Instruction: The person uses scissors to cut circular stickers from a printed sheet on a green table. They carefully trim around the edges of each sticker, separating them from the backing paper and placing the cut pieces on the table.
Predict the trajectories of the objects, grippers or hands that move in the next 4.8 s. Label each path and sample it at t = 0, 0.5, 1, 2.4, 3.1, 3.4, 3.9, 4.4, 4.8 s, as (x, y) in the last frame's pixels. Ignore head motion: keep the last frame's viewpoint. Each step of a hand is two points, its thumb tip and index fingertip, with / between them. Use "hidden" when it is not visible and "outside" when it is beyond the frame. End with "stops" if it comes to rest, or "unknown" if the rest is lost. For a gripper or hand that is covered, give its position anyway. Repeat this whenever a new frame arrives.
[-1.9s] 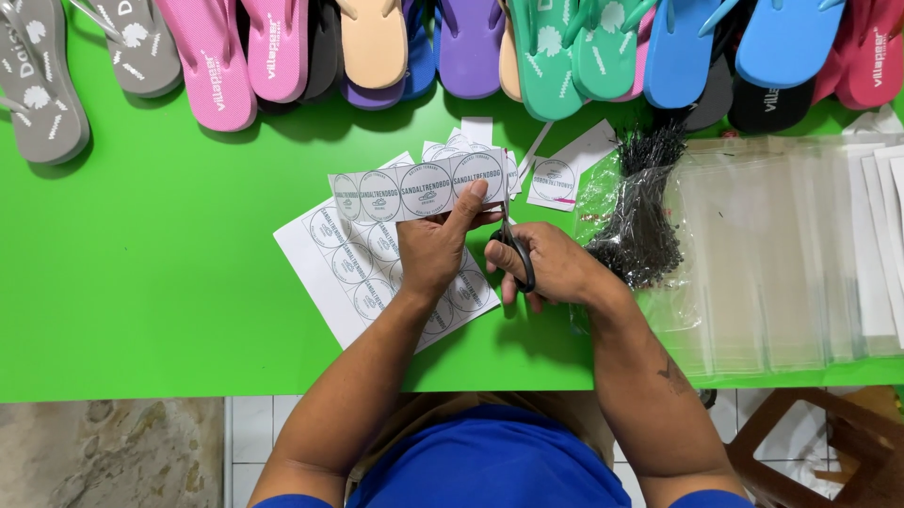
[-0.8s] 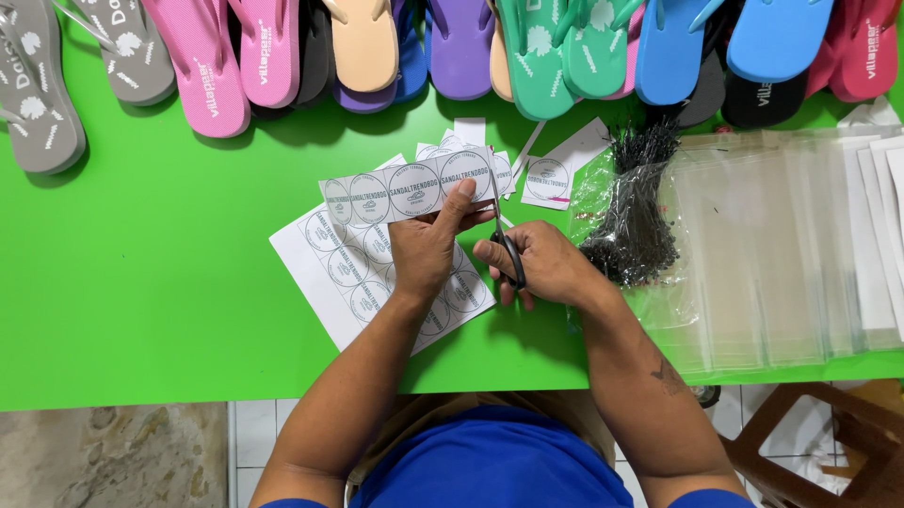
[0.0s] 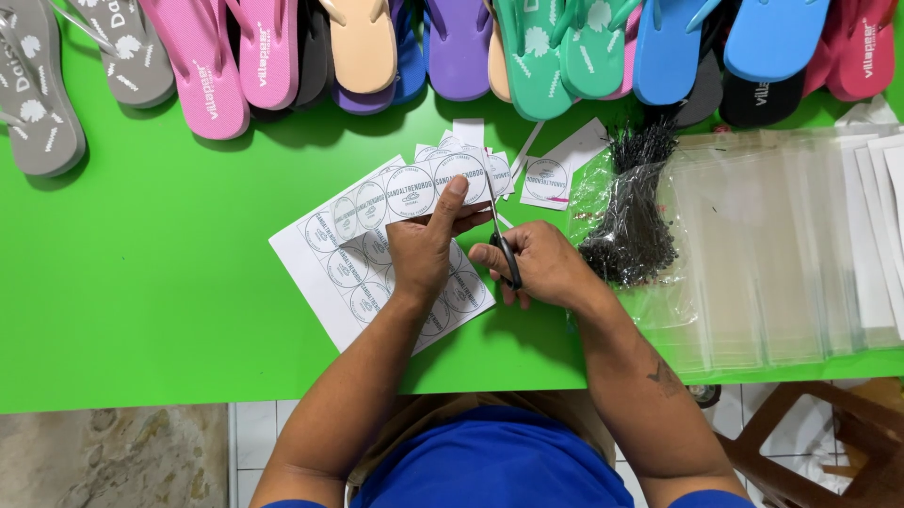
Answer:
black-handled scissors: (500, 240) (501, 239) (500, 240) (504, 232) (507, 231) (507, 230) (527, 212) (574, 189) (516, 224)
paper strip of round stickers: (410, 192) (412, 192) (410, 193) (415, 196) (421, 196) (420, 195) (422, 198) (432, 182) (402, 176)
left hand: (464, 194)/(463, 191) (474, 195)/(471, 196) (472, 195)/(470, 196) (481, 198)/(477, 199) (479, 200)/(474, 198) (478, 206)/(475, 203) (485, 202)/(474, 187) (464, 191)/(461, 189) (438, 182)/(436, 174)
right hand: (465, 248)/(495, 283) (466, 245)/(493, 280) (464, 244)/(494, 279) (468, 239)/(497, 275) (472, 234)/(495, 272) (471, 233)/(496, 272) (481, 220)/(496, 238) (527, 191)/(534, 202) (510, 226)/(492, 266)

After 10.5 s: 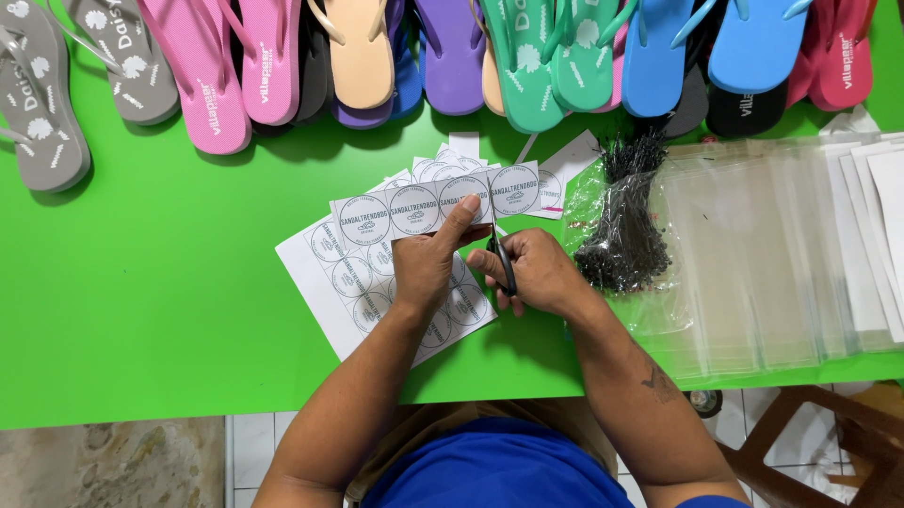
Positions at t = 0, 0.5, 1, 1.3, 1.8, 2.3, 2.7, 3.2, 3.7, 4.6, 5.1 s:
black-handled scissors: (497, 246) (500, 245) (501, 244) (501, 244) (501, 242) (541, 208) (579, 196) (495, 260) (500, 251) stops
paper strip of round stickers: (435, 205) (440, 205) (440, 205) (441, 205) (439, 206) (424, 214) (457, 191) (433, 181) (459, 196) stops
left hand: (477, 203)/(474, 206) (485, 206)/(477, 207) (485, 209)/(477, 212) (487, 208)/(480, 209) (482, 208)/(476, 212) (483, 223)/(472, 216) (468, 208)/(460, 200) (444, 192)/(451, 203) (474, 204)/(470, 204) (472, 203)/(467, 203) (469, 200)/(464, 200)
right hand: (464, 254)/(490, 286) (467, 251)/(493, 284) (468, 249)/(493, 282) (468, 251)/(493, 283) (467, 248)/(496, 283) (495, 220)/(502, 224) (531, 192)/(536, 203) (471, 273)/(486, 294) (469, 257)/(490, 287) (467, 254)/(488, 286) (460, 256)/(486, 292)

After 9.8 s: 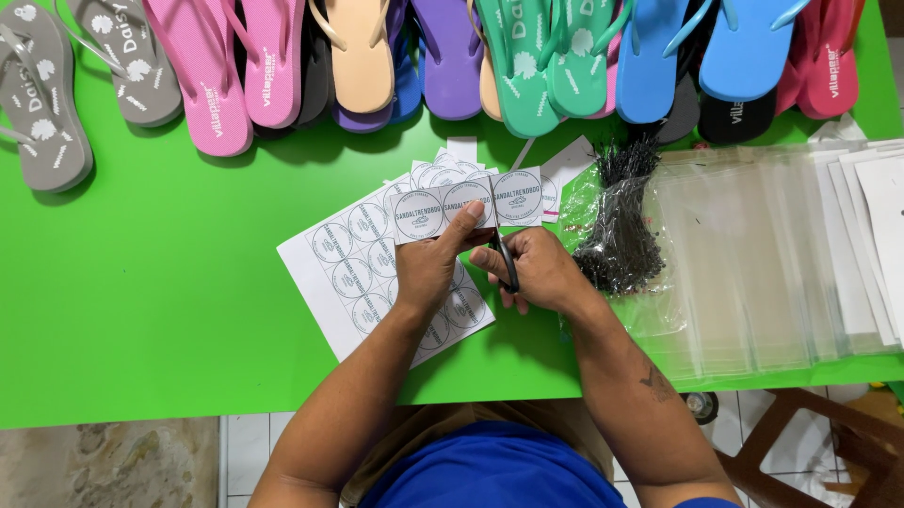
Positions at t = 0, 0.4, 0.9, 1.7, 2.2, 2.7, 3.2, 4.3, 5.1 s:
black-handled scissors: (500, 243) (501, 242) (540, 209) (558, 199) (490, 254) (494, 247) stops
paper strip of round stickers: (466, 205) (465, 205) (447, 212) (468, 182) (466, 180) (481, 191) (483, 192) (477, 187) (476, 186)
left hand: (482, 215)/(474, 211) (481, 212)/(473, 210) (490, 208)/(478, 195) (459, 189)/(456, 191) (456, 188)/(455, 194) (469, 198)/(467, 204) stops
right hand: (468, 250)/(493, 284) (468, 248)/(495, 284) (491, 223)/(501, 222) (531, 191)/(522, 220) (465, 267)/(488, 292) (466, 255)/(486, 284) (465, 254)/(483, 284) (460, 254)/(486, 291) (462, 256)/(489, 290)

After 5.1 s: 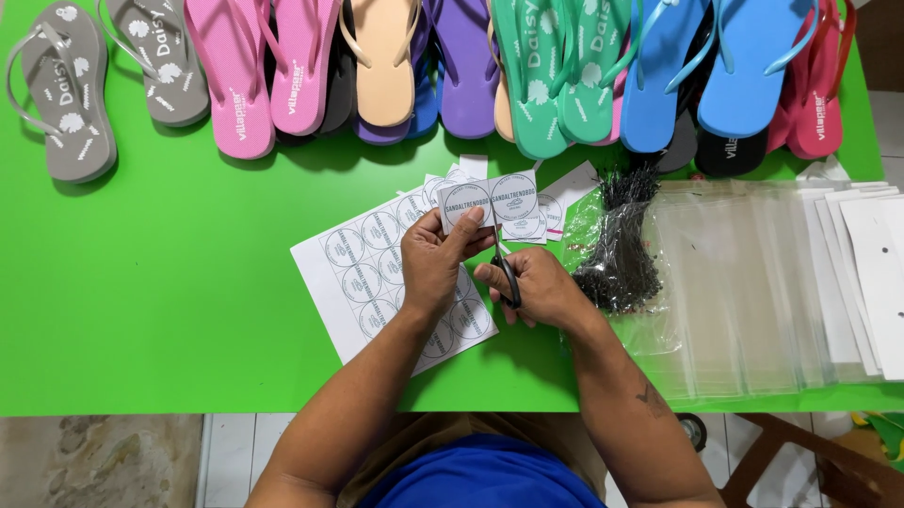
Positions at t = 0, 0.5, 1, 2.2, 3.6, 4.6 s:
paper strip of round stickers: (487, 202) (486, 205) (492, 213) (498, 217) (494, 218) (464, 217)
right hand: (471, 267)/(494, 302) (470, 270)/(494, 304) (472, 267)/(495, 300) (475, 263)/(497, 296) (477, 260)/(499, 295) (484, 247)/(495, 290)

